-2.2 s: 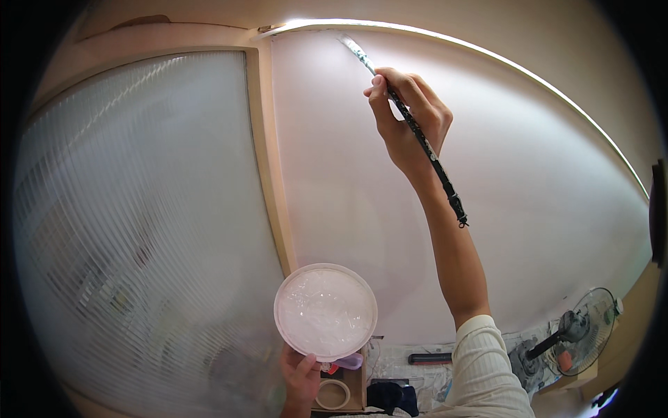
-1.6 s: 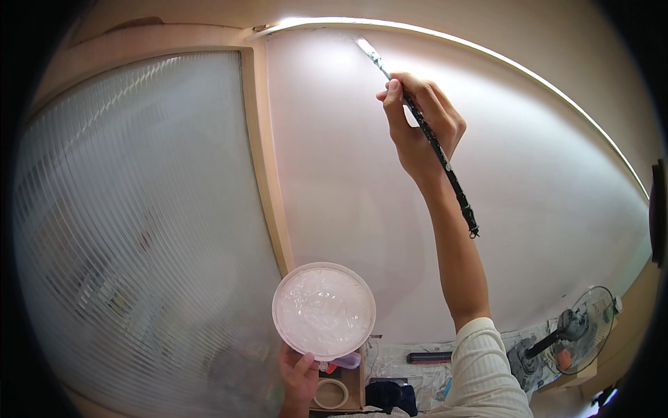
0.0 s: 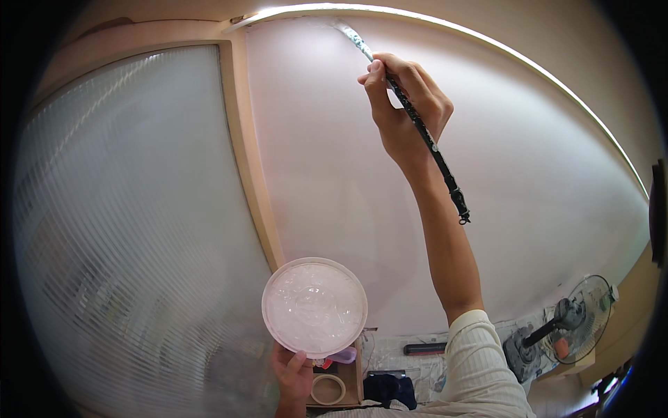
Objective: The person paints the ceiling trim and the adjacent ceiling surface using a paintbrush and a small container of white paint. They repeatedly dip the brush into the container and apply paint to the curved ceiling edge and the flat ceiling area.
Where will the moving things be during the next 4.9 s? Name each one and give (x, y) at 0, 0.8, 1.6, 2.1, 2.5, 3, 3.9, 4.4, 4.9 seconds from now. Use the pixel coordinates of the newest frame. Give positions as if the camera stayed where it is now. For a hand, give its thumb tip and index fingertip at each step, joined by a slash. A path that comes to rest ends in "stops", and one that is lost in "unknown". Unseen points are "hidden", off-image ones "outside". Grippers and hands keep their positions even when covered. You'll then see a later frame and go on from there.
long black-handled paintbrush: (410, 111) (403, 113) (427, 113) (448, 121) (407, 124) (407, 112) (425, 118) (417, 129) (429, 122)
right hand: (372, 65)/(375, 60) (362, 64)/(362, 62) (389, 61)/(389, 60) (407, 67)/(412, 64) (369, 75)/(370, 70) (364, 62)/(366, 60) (382, 65)/(386, 62) (379, 77)/(382, 74) (399, 73)/(397, 69)

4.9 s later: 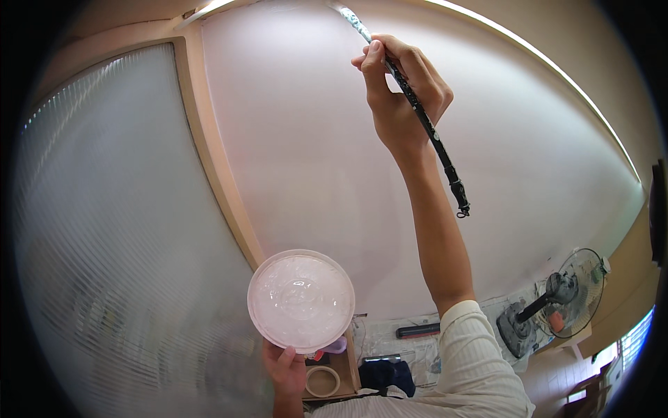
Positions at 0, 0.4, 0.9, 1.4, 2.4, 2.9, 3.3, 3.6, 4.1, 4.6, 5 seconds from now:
long black-handled paintbrush: (409, 95) (404, 109) (415, 97) (407, 97) (416, 99) (400, 99) (400, 102) (404, 97) (368, 105) (392, 100) (372, 110)
right hand: (375, 45)/(373, 41) (366, 54)/(366, 50) (379, 44)/(378, 42) (366, 44)/(365, 44) (376, 45)/(375, 43) (360, 47)/(359, 45) (358, 51)/(357, 49) (364, 46)/(364, 43) (324, 56)/(324, 48) (355, 54)/(356, 48) (335, 63)/(334, 55)

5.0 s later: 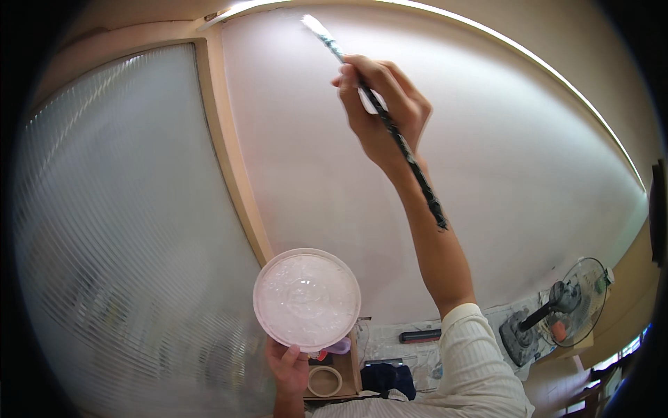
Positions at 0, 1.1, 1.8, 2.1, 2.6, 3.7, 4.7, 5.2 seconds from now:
long black-handled paintbrush: (383, 114) (452, 111) (454, 112) (501, 131) (451, 108) (494, 211) (394, 284) (391, 273)
right hand: (349, 68)/(348, 60) (421, 62)/(423, 58) (429, 66)/(430, 61) (478, 88)/(479, 83) (425, 67)/(425, 63) (497, 192)/(498, 185) (374, 283)/(372, 284) (376, 273)/(374, 280)

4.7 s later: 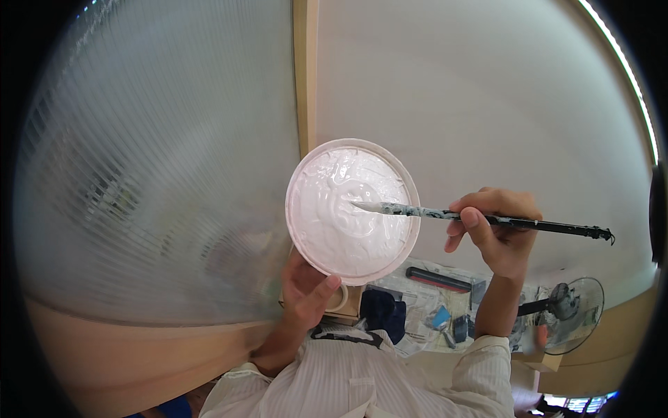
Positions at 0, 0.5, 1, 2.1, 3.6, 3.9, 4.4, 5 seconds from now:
long black-handled paintbrush: (485, 218) (473, 204) (492, 126) outside outside outside outside outside
right hand: (461, 209)/(457, 209) (456, 198)/(449, 205) (505, 126)/(495, 120) unknown

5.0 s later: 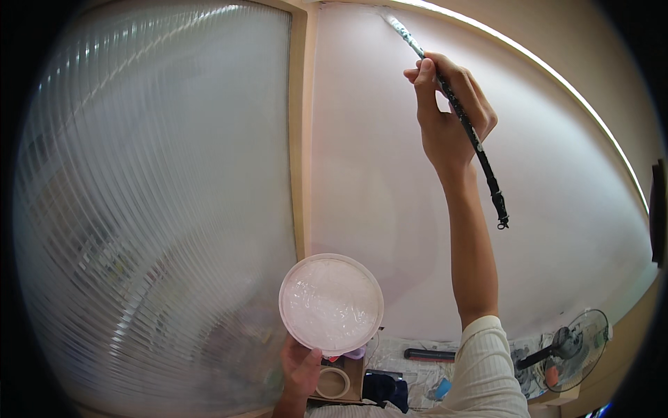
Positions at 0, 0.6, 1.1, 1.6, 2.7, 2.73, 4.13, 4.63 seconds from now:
long black-handled paintbrush: (457, 108) (461, 109) (469, 109) (469, 120) (456, 108) (456, 108) (472, 114) (478, 118)
right hand: (420, 61)/(425, 57) (421, 62)/(427, 57) (436, 64)/(438, 63) (438, 74)/(439, 71) (420, 64)/(422, 61) (420, 64)/(421, 61) (444, 72)/(442, 68) (450, 75)/(450, 72)

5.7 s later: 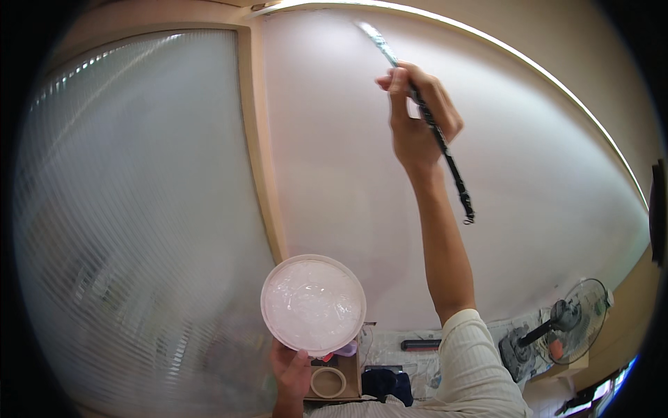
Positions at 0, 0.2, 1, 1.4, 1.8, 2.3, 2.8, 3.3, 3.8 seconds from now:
long black-handled paintbrush: (424, 111) (423, 123) (371, 72) (366, 72) (360, 75) (345, 77) (372, 86) stops
right hand: (397, 74)/(399, 67) (398, 87)/(399, 73) (318, 37)/(321, 31) (315, 41)/(312, 30) (321, 50)/(310, 33) (305, 52)/(296, 38) (329, 49)/(324, 35) stops

